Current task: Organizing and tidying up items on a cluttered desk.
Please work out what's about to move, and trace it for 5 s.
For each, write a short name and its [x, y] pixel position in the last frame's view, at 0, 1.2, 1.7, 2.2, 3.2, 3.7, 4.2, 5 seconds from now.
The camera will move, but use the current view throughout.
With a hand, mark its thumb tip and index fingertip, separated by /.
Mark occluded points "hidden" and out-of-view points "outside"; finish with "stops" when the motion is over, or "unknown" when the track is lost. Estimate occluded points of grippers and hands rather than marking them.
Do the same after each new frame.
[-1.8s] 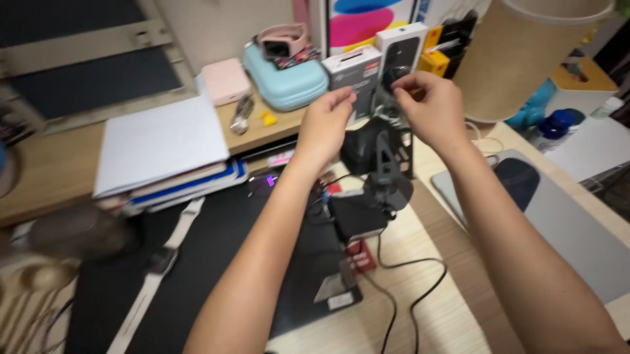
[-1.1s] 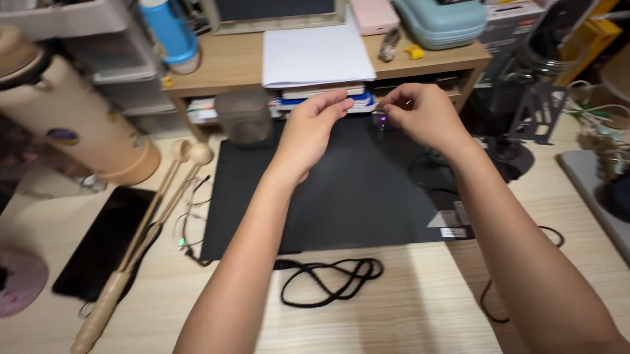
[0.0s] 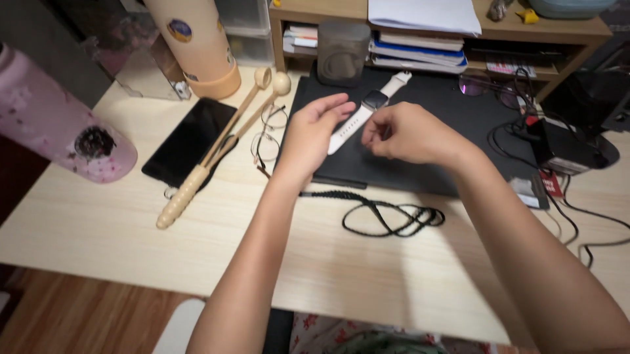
black braided lanyard: [386, 215] [396, 145] [447, 77] [512, 84] [500, 53] [453, 1] [471, 41] outside
left hand: [336, 109]/[346, 96] [378, 118]/[379, 125] [403, 34]/[407, 52] [446, 21]/[450, 38] [482, 54]/[479, 76] outside [490, 33]/[484, 53] outside
right hand: [373, 150]/[369, 144] [396, 112]/[404, 107] [480, 23]/[481, 25] [545, 49]/outside [500, 50]/[508, 44] [450, 80]/[454, 82] [483, 31]/[484, 30] outside

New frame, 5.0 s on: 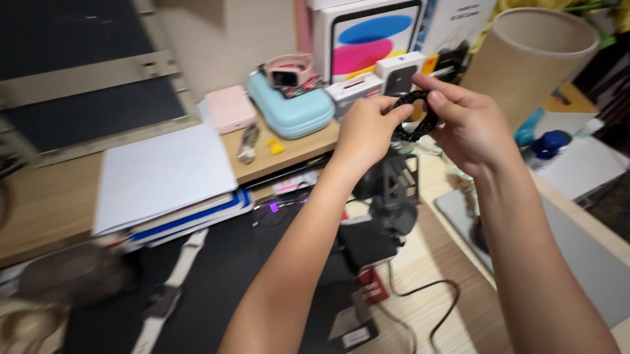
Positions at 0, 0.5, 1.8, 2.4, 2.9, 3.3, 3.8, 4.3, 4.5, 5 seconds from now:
black braided lanyard: [416, 116] [416, 102] [403, 118] stops
black power adapter with cable: [366, 243] [366, 243] [366, 243] [368, 251] [355, 262] [356, 262] [368, 264] [361, 262] [354, 260] [356, 253]
left hand: [411, 108]/[405, 109] [413, 102]/[405, 94] [363, 116]/[358, 118] [312, 199]/[313, 197] [282, 251]/[283, 242] [290, 254]/[288, 243] [350, 286]/[333, 268] [336, 286]/[329, 278] [344, 275]/[343, 273] [308, 234]/[320, 236]
right hand: [433, 94]/[419, 78] [424, 86]/[421, 80] [421, 96]/[413, 88] [360, 202]/[353, 195] [330, 229]/[325, 216] [338, 231]/[331, 220] [344, 233]/[345, 221] [336, 224]/[335, 214] [335, 218]/[334, 209] [337, 203]/[338, 194]

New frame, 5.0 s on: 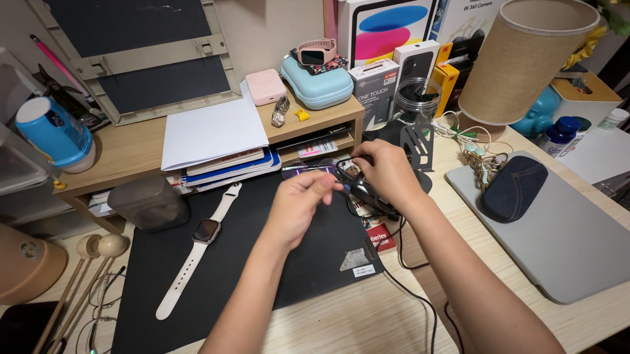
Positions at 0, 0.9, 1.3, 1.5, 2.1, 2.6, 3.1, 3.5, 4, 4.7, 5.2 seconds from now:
black power adapter with cable: [368, 195] [381, 202] [370, 194] [352, 206] [354, 192] [382, 177] [314, 186] [289, 182] [294, 163] [299, 164] [307, 161]
left hand: [329, 179]/[338, 184] [266, 149]/[283, 153] [275, 172]/[271, 159] [299, 168]/[284, 134] [232, 146]/[236, 150] [213, 143]/[217, 150] [232, 145]/[237, 150] [241, 144]/[248, 148] [285, 162]/[289, 157] [276, 161]/[279, 153] [289, 162]/[298, 162]
right hand: [354, 161]/[355, 154] [388, 113]/[400, 118] [337, 112]/[343, 102] [298, 143]/[295, 133] [323, 167]/[324, 165] [380, 130]/[379, 130] [334, 157]/[319, 134] [291, 173]/[285, 164] [307, 143]/[300, 150] [314, 133]/[316, 129] [324, 128]/[303, 148]

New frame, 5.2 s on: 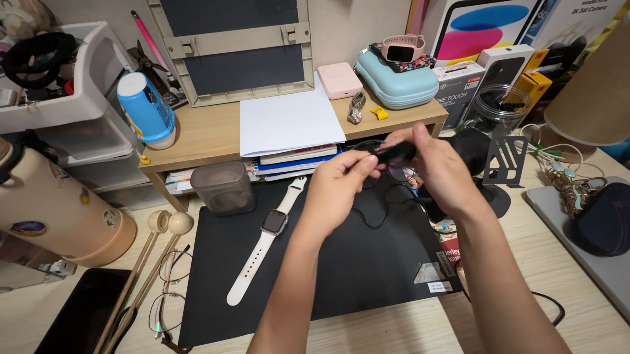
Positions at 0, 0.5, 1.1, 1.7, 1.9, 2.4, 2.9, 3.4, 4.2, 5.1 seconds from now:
black power adapter with cable: [392, 162] [392, 157] [400, 196] [441, 199] [451, 200] [475, 199] [455, 197] [377, 208] [447, 207] [458, 198]
left hand: [374, 161]/[380, 162] [358, 153]/[369, 159] [349, 147]/[365, 145] [380, 133]/[396, 127] [432, 141]/[438, 127] [461, 161]/[464, 171] [322, 159]/[320, 160] [364, 143]/[366, 149] [342, 105]/[358, 122] [346, 85]/[363, 95]
right hand: [417, 129]/[387, 148] [421, 141]/[418, 126] [434, 209]/[425, 188] [454, 236]/[450, 227] [450, 229]/[452, 225] [516, 171]/[512, 146] [528, 103]/[522, 86] [368, 86]/[372, 47] [452, 89]/[453, 50] [472, 230]/[466, 219]

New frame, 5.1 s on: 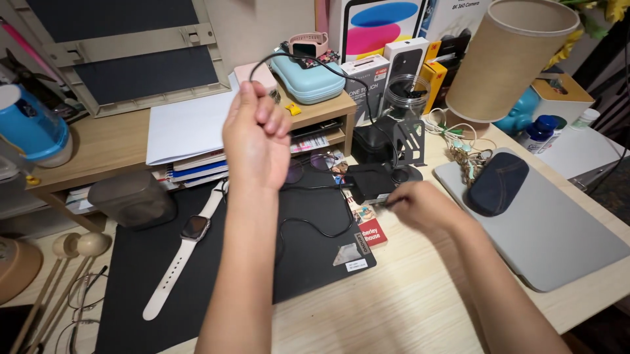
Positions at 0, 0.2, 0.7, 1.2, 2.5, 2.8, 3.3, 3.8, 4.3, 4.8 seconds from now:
black power adapter with cable: [371, 183] [374, 182] [309, 171] [300, 200] [272, 193] [273, 187] [272, 192] [264, 193] [277, 200] [270, 200]
left hand: [241, 84]/[260, 94] [209, 85]/[229, 91] [80, 100]/[106, 100] [89, 111]/[104, 109] [264, 169]/[267, 175] [195, 145]/[208, 157] [261, 163]/[258, 155] [184, 137]/[186, 138] [259, 153]/[252, 144] [187, 143]/[188, 145]
right hand: [395, 210]/[390, 200] [425, 155]/[418, 152] [411, 80]/[412, 72] [533, 11]/outside [274, 165]/[267, 159] [294, 151]/[291, 156] [280, 159]/[280, 162] [297, 147]/[294, 148] [292, 150]/[288, 151] [316, 138]/[313, 136]

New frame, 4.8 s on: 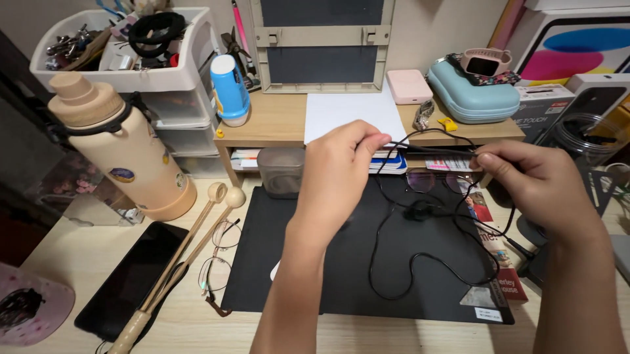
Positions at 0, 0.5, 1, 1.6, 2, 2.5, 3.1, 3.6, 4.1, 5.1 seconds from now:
black power adapter with cable: [421, 209] [427, 209] [423, 219] [429, 220] [431, 218] [434, 217] [426, 220] stops
left hand: [381, 133]/[375, 135] [437, 173]/[426, 162] [330, 125]/[331, 123] [384, 154]/[384, 162] [298, 118]/[300, 129] [399, 142]/[401, 149] [431, 172]/[422, 163] [352, 122]/[350, 124] [412, 178]/[426, 164] [420, 171]/[418, 167]
right hand: [484, 161]/[478, 158] [444, 166]/[444, 163] [449, 165]/[443, 164] [432, 172]/[422, 165] [443, 163]/[438, 157] [451, 163]/[448, 160] [434, 169]/[428, 164] [468, 166]/[463, 163] [439, 169]/[436, 168] [441, 165]/[433, 169]

